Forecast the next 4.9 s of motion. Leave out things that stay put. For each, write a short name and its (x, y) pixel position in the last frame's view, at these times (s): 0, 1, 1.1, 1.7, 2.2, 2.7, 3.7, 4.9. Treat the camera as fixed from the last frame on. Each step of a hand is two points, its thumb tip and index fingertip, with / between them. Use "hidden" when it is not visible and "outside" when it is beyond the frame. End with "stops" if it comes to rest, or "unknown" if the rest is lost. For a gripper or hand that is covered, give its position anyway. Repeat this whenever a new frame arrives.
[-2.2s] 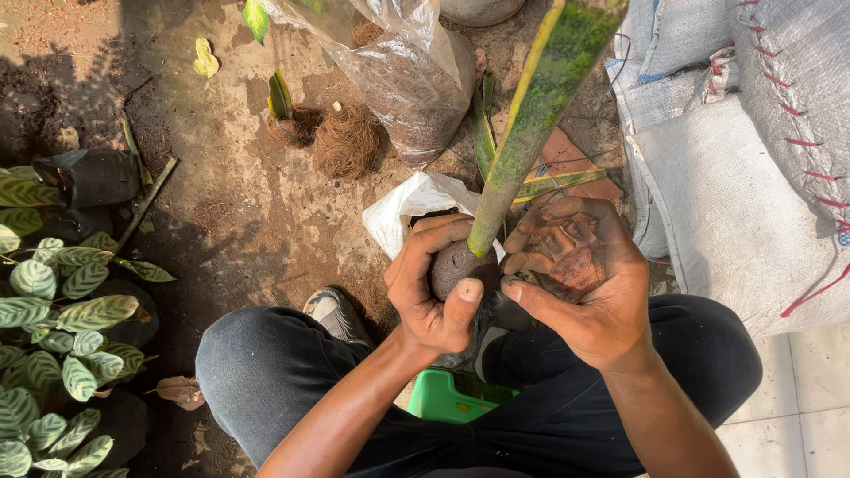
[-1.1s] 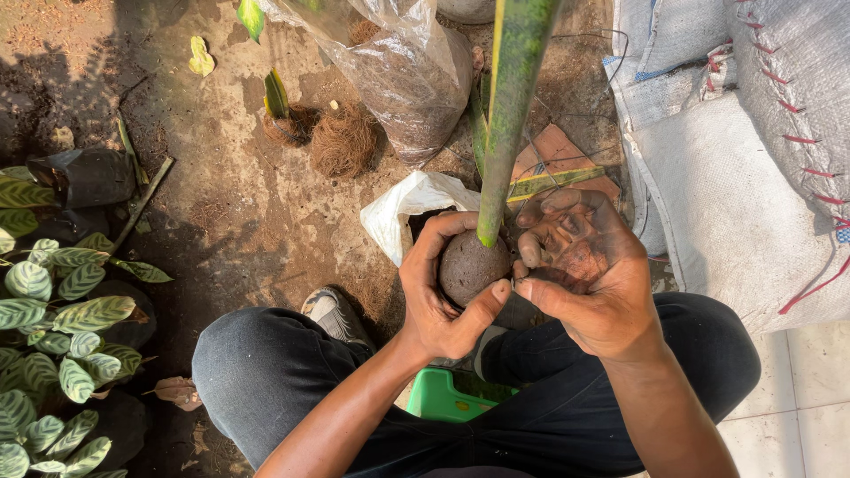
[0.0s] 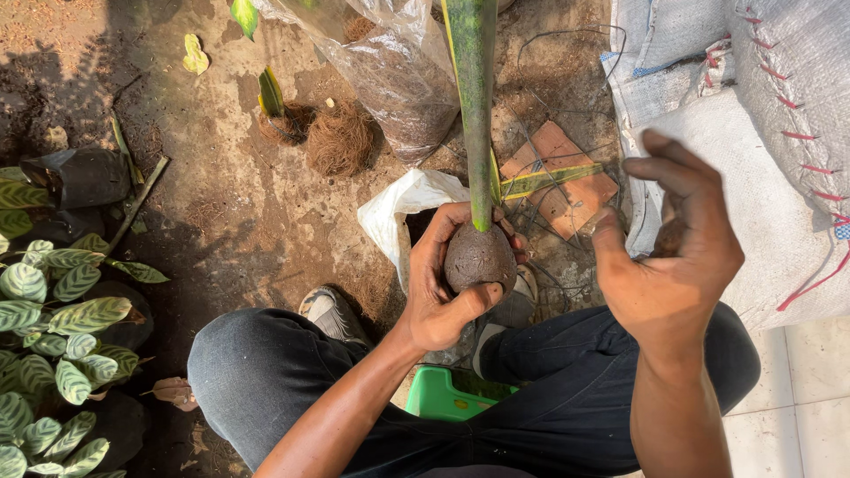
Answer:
left hand: (491, 287)/(497, 219) (505, 284)/(484, 223) (505, 285)/(485, 225) (502, 302)/(490, 221) (504, 295)/(494, 231) (488, 275)/(490, 220) (427, 225)/(481, 225) (438, 219)/(467, 213)
right hand: (607, 216)/(635, 171) (517, 271)/(546, 214) (517, 273)/(550, 213) (527, 284)/(543, 223) (554, 283)/(561, 217) (614, 190)/(613, 169) (459, 345)/(476, 248) (489, 334)/(552, 214)

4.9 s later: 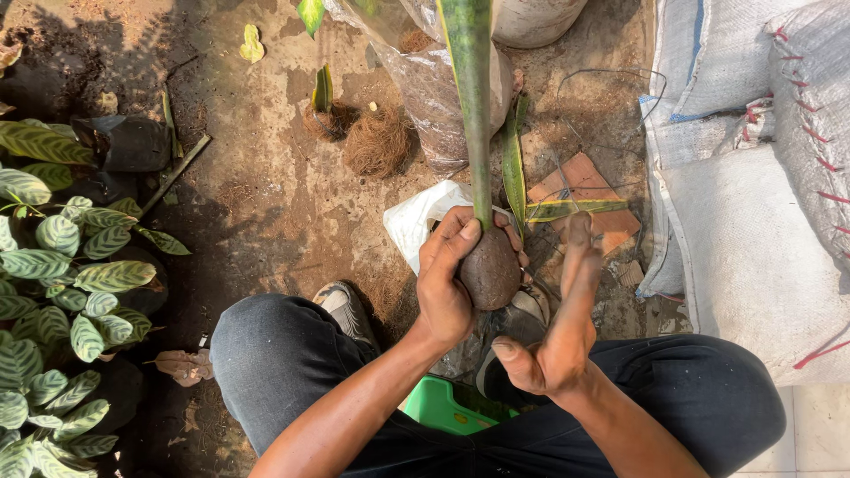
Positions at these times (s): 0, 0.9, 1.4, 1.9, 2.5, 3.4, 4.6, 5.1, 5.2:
left hand: (468, 230)/(496, 228) (490, 228)/(518, 217) (483, 225)/(512, 229) (491, 229)/(512, 227) (457, 225)/(495, 216) (490, 237)/(511, 236) (458, 217)/(494, 224) (473, 216)/(506, 220) (464, 206)/(502, 213)
right hand: (509, 348)/(584, 240) (502, 346)/(570, 245) (501, 347)/(561, 242) (502, 357)/(582, 262) (474, 338)/(507, 251) (483, 338)/(519, 240) (540, 379)/(584, 261) (474, 348)/(561, 257) (451, 335)/(533, 250)

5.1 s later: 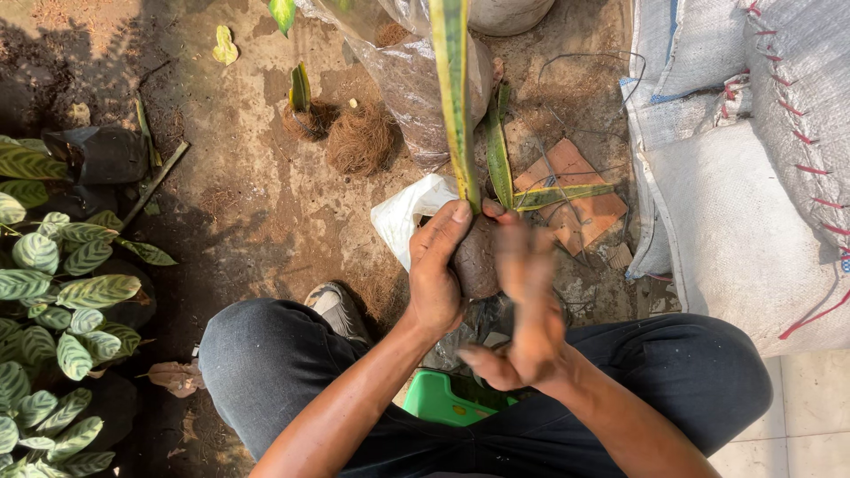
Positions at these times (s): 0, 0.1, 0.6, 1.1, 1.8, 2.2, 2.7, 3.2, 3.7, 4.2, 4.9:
snake plant leaf with soil ball: (477, 250) (470, 245) (500, 273) (501, 279) (505, 277) (494, 276) (473, 261) (484, 261) (463, 264) (464, 250) (479, 251)
left hand: (459, 208)/(493, 210) (450, 199)/(489, 204) (498, 226)/(515, 243) (504, 228)/(513, 232) (499, 222)/(513, 236) (467, 214)/(487, 244) (451, 216)/(466, 238) (451, 216)/(484, 230) (449, 219)/(471, 218) (444, 219)/(472, 210) (454, 213)/(481, 222)
right hand: (468, 340)/(548, 245) (445, 328)/(520, 240) (565, 307)/(551, 211) (604, 219)/(534, 184) (595, 207)/(512, 184) (548, 266)/(513, 197) (482, 275)/(473, 189) (537, 222)/(496, 183) (465, 283)/(453, 198) (472, 259)/(452, 214) (470, 273)/(494, 215)

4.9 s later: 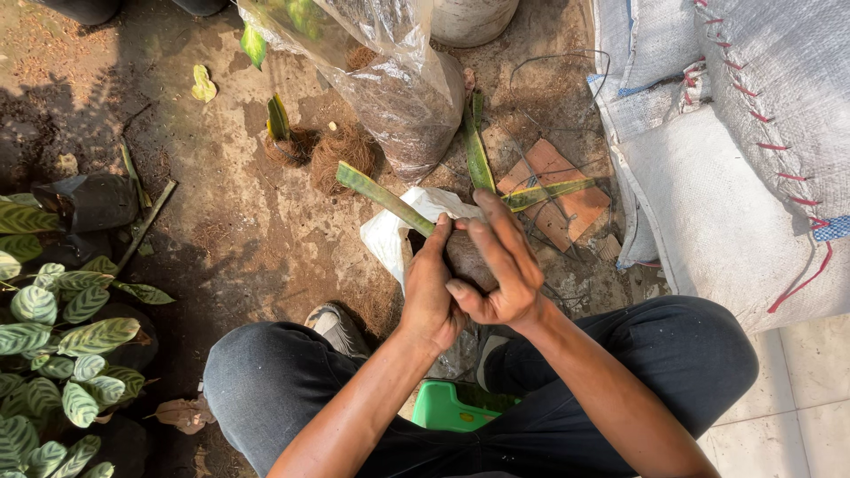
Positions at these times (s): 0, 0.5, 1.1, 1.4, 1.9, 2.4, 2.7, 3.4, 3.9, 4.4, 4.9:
snake plant leaf with soil ball: (467, 256) (487, 255) (456, 265) (452, 264) (465, 263) (458, 265) (461, 263) (471, 264) (470, 264) (472, 254) (469, 253)
left hand: (440, 222)/(468, 228) (459, 226)/(479, 221) (435, 227)/(451, 238) (434, 237)/(452, 231) (441, 228)/(467, 235) (445, 227)/(461, 228) (447, 224)/(464, 235) (448, 219)/(459, 230) (444, 218)/(463, 228) (448, 210)/(473, 216) (453, 225)/(473, 214)
right hand: (459, 278)/(476, 220) (519, 234)/(489, 201) (475, 280)/(475, 211) (457, 274)/(450, 213) (498, 259)/(474, 207) (480, 259)/(448, 216) (476, 274)/(447, 201) (530, 264)/(508, 173) (528, 245)/(492, 180) (505, 259)/(463, 186) (488, 253)/(456, 195)

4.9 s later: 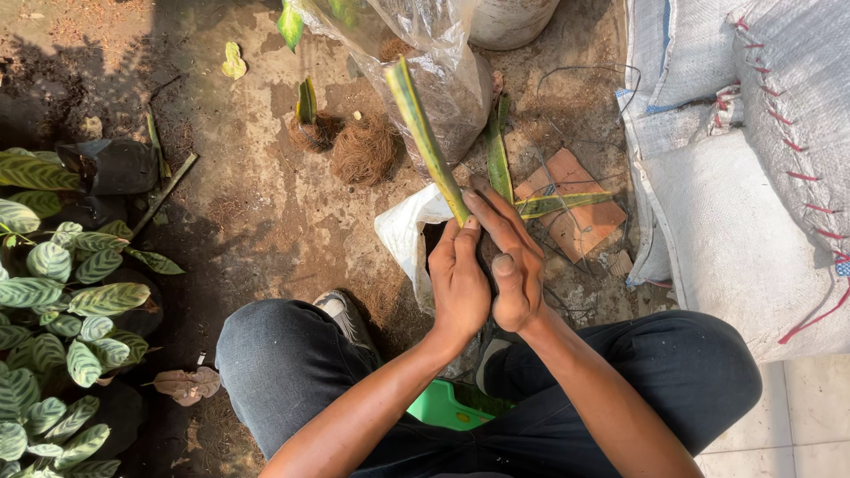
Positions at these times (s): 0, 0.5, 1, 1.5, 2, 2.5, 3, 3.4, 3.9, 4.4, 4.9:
snake plant leaf with soil ball: (482, 254) (499, 255) (497, 251) (479, 266) (479, 258) (494, 283) (482, 280) (477, 278) (483, 285) (483, 288) (482, 269)
left hand: (468, 224)/(489, 216) (480, 216)/(505, 212) (484, 223)/(497, 228) (486, 237)/(485, 228) (493, 226)/(499, 223) (483, 256)/(505, 246) (475, 279)/(503, 247) (490, 295)/(501, 251) (474, 286)/(493, 243) (460, 268)/(494, 244) (470, 247)/(478, 222)
right hand: (504, 255)/(476, 195) (562, 249)/(534, 170) (522, 261)/(513, 171) (566, 228)/(514, 176) (529, 224)/(499, 158) (579, 264)/(526, 221) (552, 307)/(508, 246) (549, 327)/(515, 259) (501, 345)/(488, 257) (517, 322)/(509, 254) (494, 293)/(499, 238)

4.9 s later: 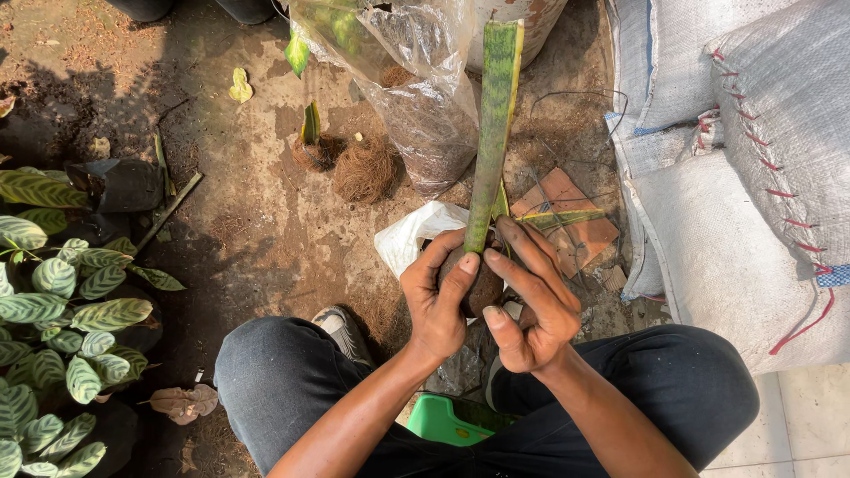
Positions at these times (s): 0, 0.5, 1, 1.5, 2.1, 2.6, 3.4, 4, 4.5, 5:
snake plant leaf with soil ball: (481, 281) (519, 288) (503, 295) (479, 283) (479, 280) (477, 278) (475, 276) (476, 273) (471, 266) (464, 267)
left hand: (469, 260)/(476, 237) (497, 272)/(513, 242) (506, 271)/(511, 255) (465, 240)/(494, 240) (476, 273)/(495, 246) (481, 274)/(493, 244) (475, 270)/(488, 242) (484, 273)/(494, 243) (472, 261)/(484, 233) (445, 263)/(473, 229)
right hand: (493, 305)/(497, 251) (557, 295)/(542, 237) (560, 289)/(511, 261) (514, 287)/(503, 271) (524, 280)/(518, 254) (512, 281)/(517, 253) (509, 281)/(507, 255) (513, 290)/(530, 271) (594, 243)/(575, 214) (474, 335)/(509, 227)

